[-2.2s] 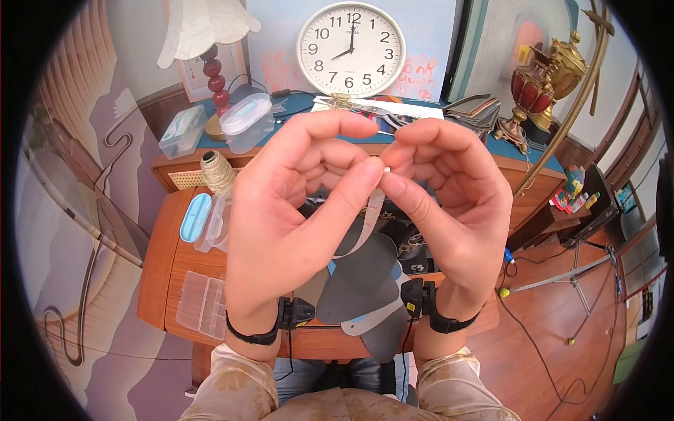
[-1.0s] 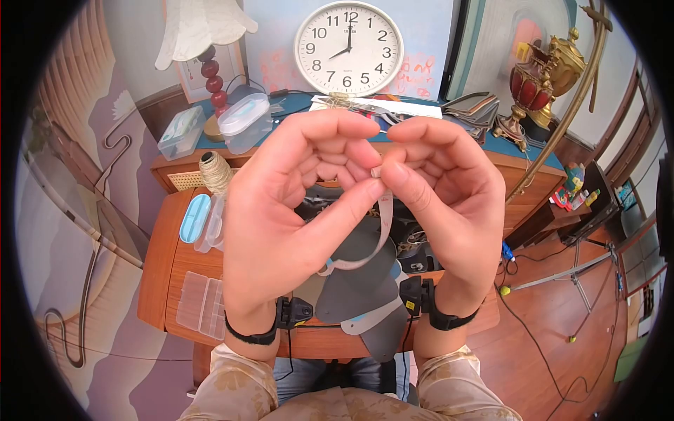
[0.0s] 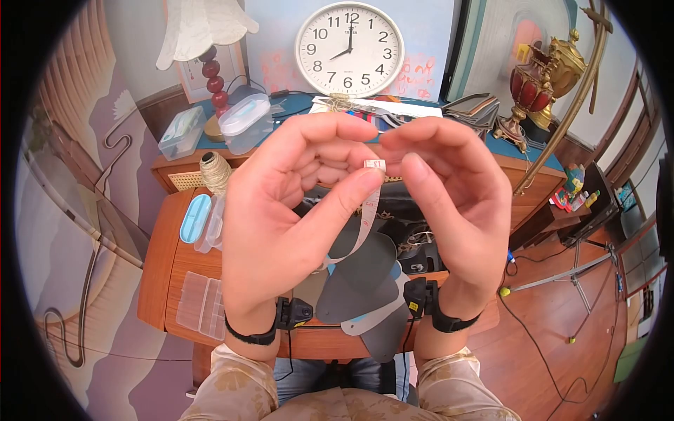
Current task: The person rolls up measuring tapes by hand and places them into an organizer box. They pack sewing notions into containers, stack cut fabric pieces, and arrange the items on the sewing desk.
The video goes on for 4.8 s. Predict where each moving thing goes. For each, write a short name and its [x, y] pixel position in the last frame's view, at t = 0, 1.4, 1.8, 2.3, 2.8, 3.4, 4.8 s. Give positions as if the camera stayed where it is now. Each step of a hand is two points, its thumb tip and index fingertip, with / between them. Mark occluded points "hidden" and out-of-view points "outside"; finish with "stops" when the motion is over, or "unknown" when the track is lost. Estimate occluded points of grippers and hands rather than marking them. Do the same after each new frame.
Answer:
pale pink measuring tape: [374, 177] [383, 211] [378, 200] [381, 199] [387, 203] [381, 205] [393, 194]
left hand: [372, 178]/[363, 127] [371, 234]/[386, 187] [372, 219]/[376, 183] [371, 213]/[379, 176] [371, 218]/[376, 182] [376, 219]/[378, 183] [381, 212]/[388, 164]
right hand: [403, 169]/[408, 127] [398, 210]/[389, 131] [393, 203]/[390, 133] [397, 197]/[395, 130] [394, 200]/[393, 130] [395, 202]/[392, 134] [404, 193]/[402, 127]

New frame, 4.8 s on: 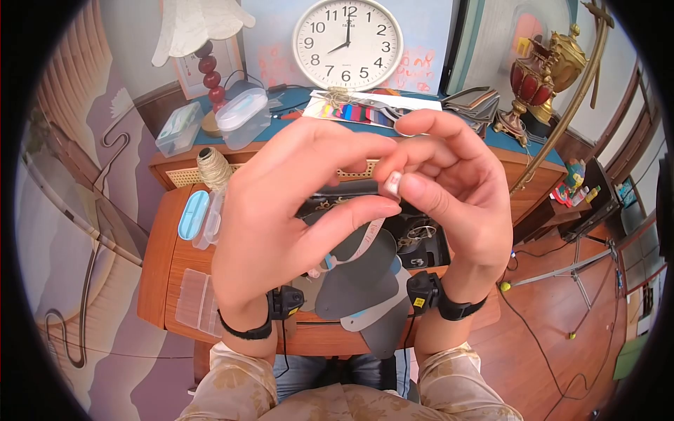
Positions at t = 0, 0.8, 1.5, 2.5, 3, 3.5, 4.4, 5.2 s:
pale pink measuring tape: [392, 186] [372, 158] [380, 177] [375, 171] [380, 166] [373, 186] [380, 187] [381, 185]
left hand: [380, 206]/[386, 155] [363, 157]/[358, 112] [366, 164]/[363, 120] [369, 172]/[358, 115] [379, 191]/[371, 122] [369, 204]/[383, 156] [380, 218]/[374, 168] [372, 202]/[372, 162]
right hand: [403, 185]/[400, 117] [408, 156]/[416, 102] [386, 185]/[405, 107] [389, 184]/[404, 113] [398, 171]/[404, 112] [396, 188]/[402, 114] [393, 187]/[366, 174] [397, 181]/[385, 175]

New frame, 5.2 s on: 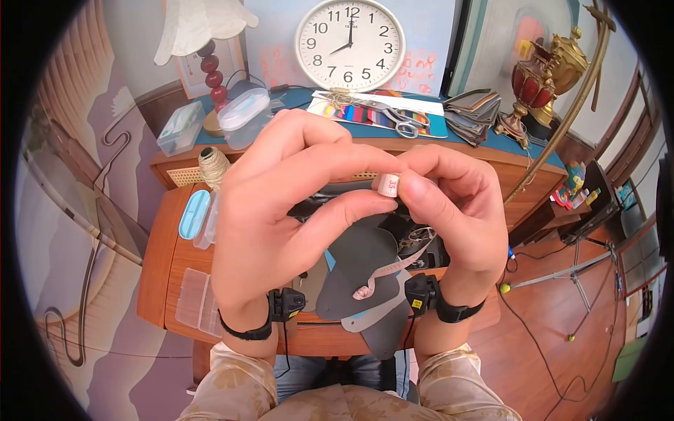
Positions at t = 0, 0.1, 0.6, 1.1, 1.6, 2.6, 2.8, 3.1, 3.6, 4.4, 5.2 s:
pale pink measuring tape: [386, 186] [386, 185] [385, 186] [388, 190] [397, 153] [375, 159] [380, 159] [385, 156] [373, 158] [378, 163] [370, 157]
left hand: [377, 203]/[378, 164] [371, 202]/[376, 165] [371, 201]/[376, 161] [367, 201]/[377, 167] [370, 176]/[368, 127] [368, 159]/[365, 111] [372, 172]/[368, 112] [377, 183]/[374, 117] [367, 172]/[357, 109] [370, 180]/[360, 109] [365, 174]/[351, 106]
right hand: [403, 183]/[390, 176] [398, 183]/[383, 175] [396, 190]/[381, 181] [392, 192]/[380, 178] [412, 169]/[390, 135] [393, 178]/[396, 125] [403, 164]/[395, 117] [396, 167]/[406, 112] [399, 165]/[403, 114] [401, 172]/[396, 127] [400, 168]/[398, 121]

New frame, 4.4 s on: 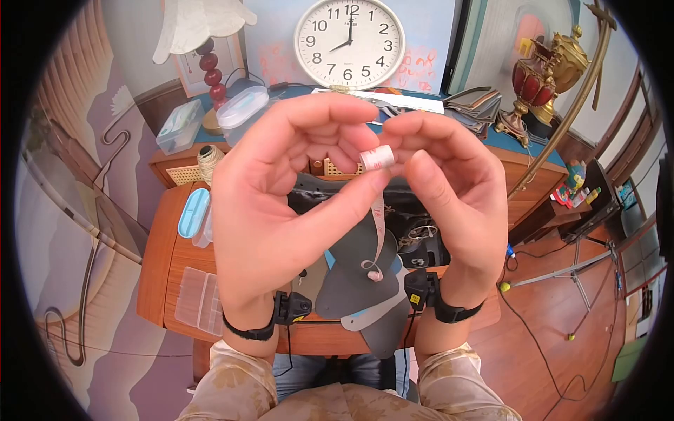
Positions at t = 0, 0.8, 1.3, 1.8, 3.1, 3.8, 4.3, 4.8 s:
pale pink measuring tape: [377, 160] [369, 154] [375, 156] [376, 141] [389, 140] [390, 138] [381, 139] [397, 144]
left hand: [369, 178]/[358, 105] [363, 172]/[349, 102] [368, 167]/[353, 105] [361, 162]/[364, 110] [366, 165]/[367, 126] [371, 165]/[365, 124] [355, 147]/[349, 117] [375, 163]/[370, 124]
right hand: [401, 170]/[396, 123] [400, 165]/[397, 117] [390, 174]/[397, 120] [380, 163]/[399, 110] [404, 154]/[417, 107] [403, 154]/[423, 103] [393, 162]/[413, 98] [409, 151]/[425, 106]

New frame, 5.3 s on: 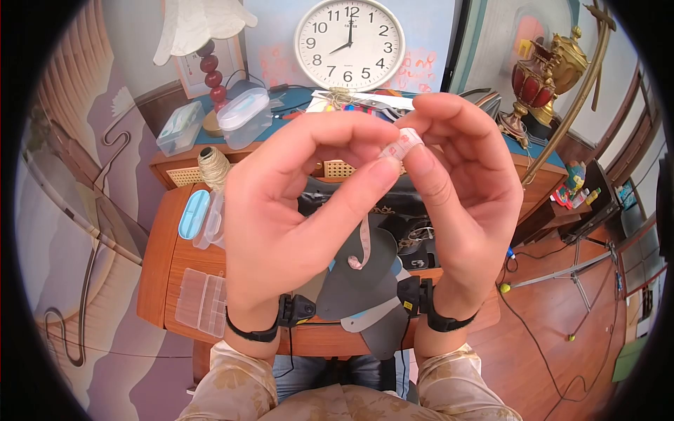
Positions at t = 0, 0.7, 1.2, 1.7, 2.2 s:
pale pink measuring tape: [402, 144] [390, 149] [389, 145] [380, 150] [385, 151]
left hand: [378, 170]/[378, 132] [353, 149]/[352, 103] [377, 161]/[377, 127] [355, 153]/[357, 122] [359, 161]/[361, 131]
right hand: [412, 153]/[423, 97] [411, 163]/[407, 122] [413, 156]/[411, 122] [388, 169]/[384, 120] [388, 159]/[396, 115]

